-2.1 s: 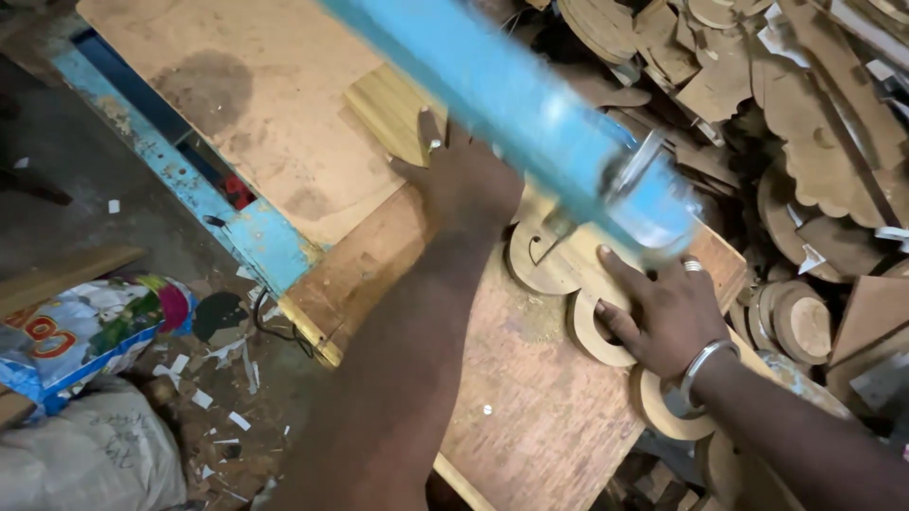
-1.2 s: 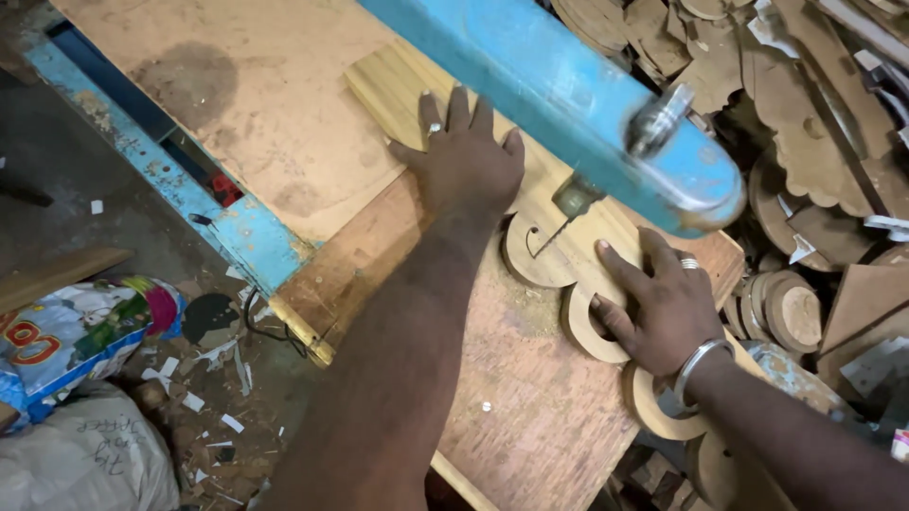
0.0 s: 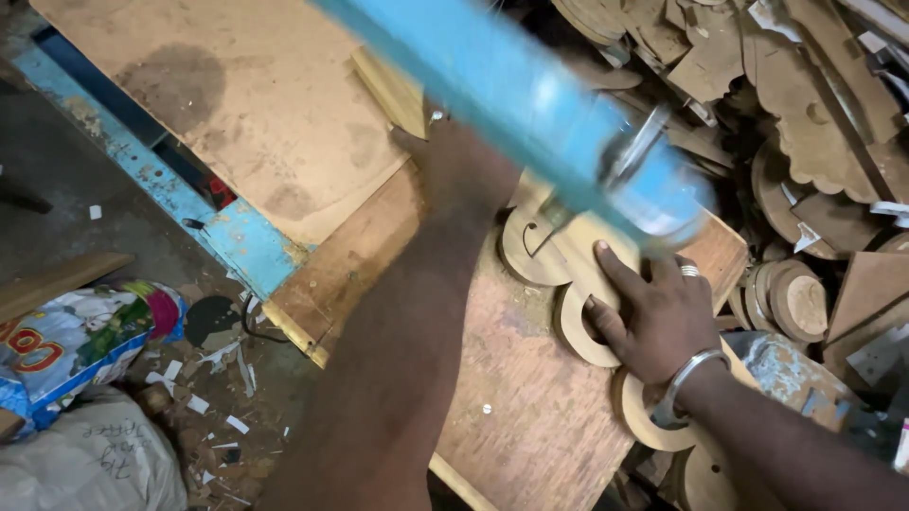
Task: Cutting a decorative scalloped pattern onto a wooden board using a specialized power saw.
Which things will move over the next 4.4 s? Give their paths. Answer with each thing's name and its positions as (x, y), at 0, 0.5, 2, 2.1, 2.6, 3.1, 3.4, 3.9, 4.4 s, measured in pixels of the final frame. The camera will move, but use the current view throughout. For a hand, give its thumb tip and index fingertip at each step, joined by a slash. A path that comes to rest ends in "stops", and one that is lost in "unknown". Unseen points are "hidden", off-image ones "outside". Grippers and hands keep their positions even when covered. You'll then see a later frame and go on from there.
long scalloped wooden board: (577, 251) (578, 250) (583, 254) (584, 256) (578, 259) (571, 260) (571, 265) (580, 280) (566, 281)
left hand: (510, 125)/(478, 100) (524, 146)/(496, 106) (528, 152)/(510, 109) (528, 154)/(511, 116) (531, 121)/(525, 125) (531, 141)/(523, 127) (533, 143)/(525, 121) (513, 171)/(511, 144) (556, 150)/(559, 109)
right hand: (593, 304)/(600, 246) (590, 307)/(601, 249) (582, 311)/(602, 252) (583, 314)/(605, 257) (577, 311)/(599, 258) (567, 310)/(594, 259) (566, 316)/(594, 265) (565, 325)/(597, 273) (557, 323)/(592, 276)

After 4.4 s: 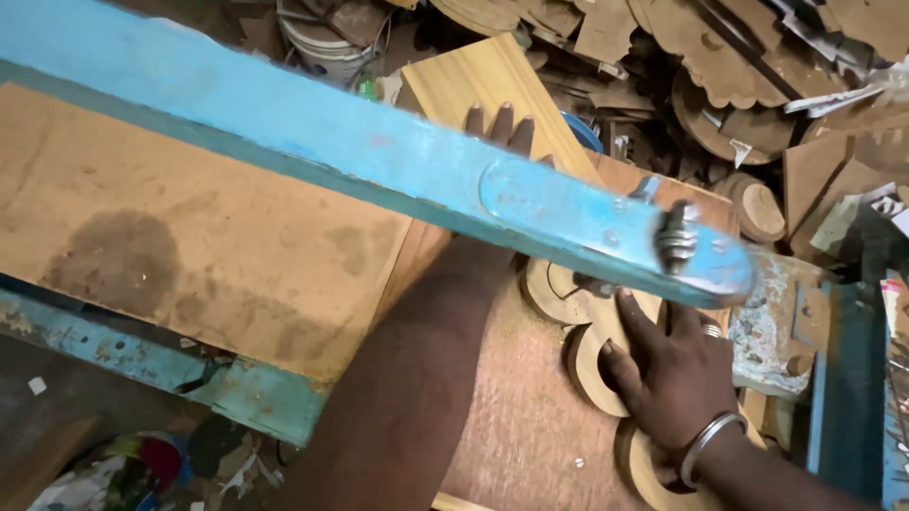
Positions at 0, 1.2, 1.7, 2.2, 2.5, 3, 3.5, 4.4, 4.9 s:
long scalloped wooden board: (599, 307) (571, 307) (568, 306) (567, 310) (565, 308) (565, 303) (564, 306) (564, 314) (564, 316)
left hand: (535, 177)/(523, 136) (540, 170)/(526, 125) (542, 167)/(528, 120) (550, 168)/(548, 149) (545, 161)/(538, 123) (555, 164)/(542, 124) (554, 162)/(545, 123) (558, 167)/(548, 126) (552, 181)/(541, 131)
right hand: (610, 354)/(623, 294) (572, 355)/(594, 298) (567, 356)/(590, 299) (564, 352)/(590, 296) (561, 352)/(589, 302) stops

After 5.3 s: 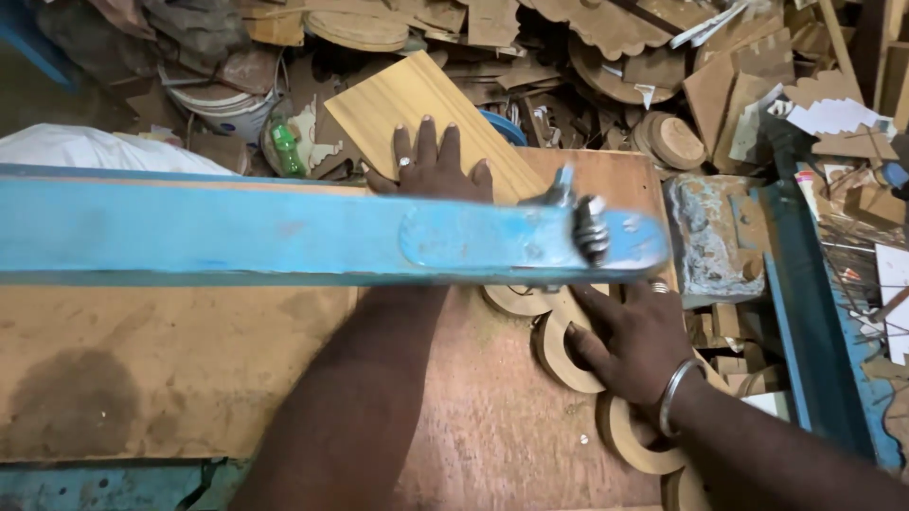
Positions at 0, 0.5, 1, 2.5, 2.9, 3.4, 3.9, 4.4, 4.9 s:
long scalloped wooden board: (562, 302) (562, 298) (559, 297) (548, 297) (545, 296) (539, 298) (535, 297) stops
left hand: (480, 172)/(452, 132) (477, 158)/(446, 122) (489, 164)/(461, 123) (506, 157)/(488, 116) (508, 156)/(488, 116) (512, 156)/(494, 116) (512, 152)/(496, 113) stops
right hand: (575, 332)/(572, 279) (571, 332)/(572, 275) (568, 335)/(572, 269) (550, 335)/(559, 282) (546, 337)/(558, 276) (539, 338)/(555, 285) (533, 340)/(551, 287) (524, 339)/(545, 287) (516, 337)/(543, 291)

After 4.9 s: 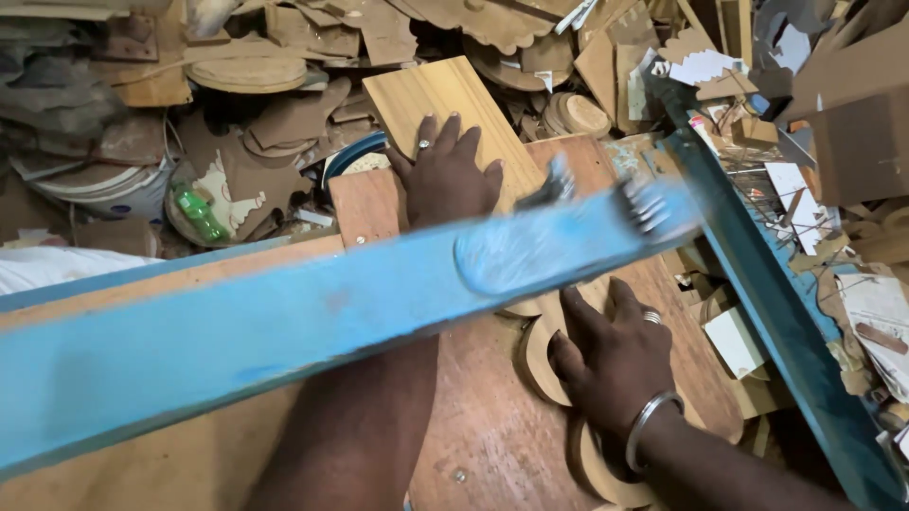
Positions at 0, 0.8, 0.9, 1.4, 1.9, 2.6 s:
left hand: (497, 169)/(472, 132) (503, 166)/(478, 127) (504, 164)/(479, 124) (508, 164)/(484, 124) (506, 162)/(483, 123) (530, 344)/(488, 294)

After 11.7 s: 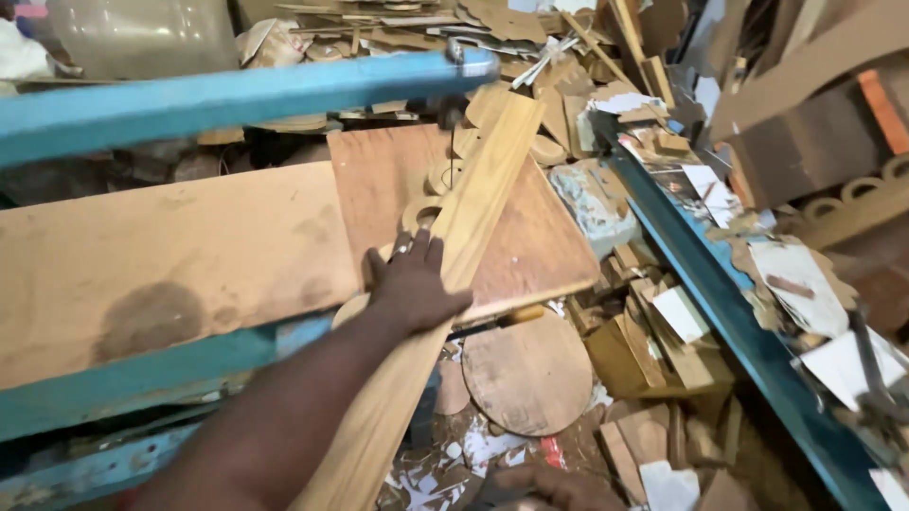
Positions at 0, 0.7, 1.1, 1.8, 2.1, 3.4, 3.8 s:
long scalloped wooden board: (423, 334) (440, 262) (454, 267) (432, 270) (415, 277) (447, 241) (454, 238)
left hand: (466, 301)/(432, 243) (455, 311)/(423, 249) (471, 289)/(434, 250) (438, 234)/(390, 226) (427, 230)/(381, 218) (392, 189)/(345, 185) (394, 186)/(342, 180)

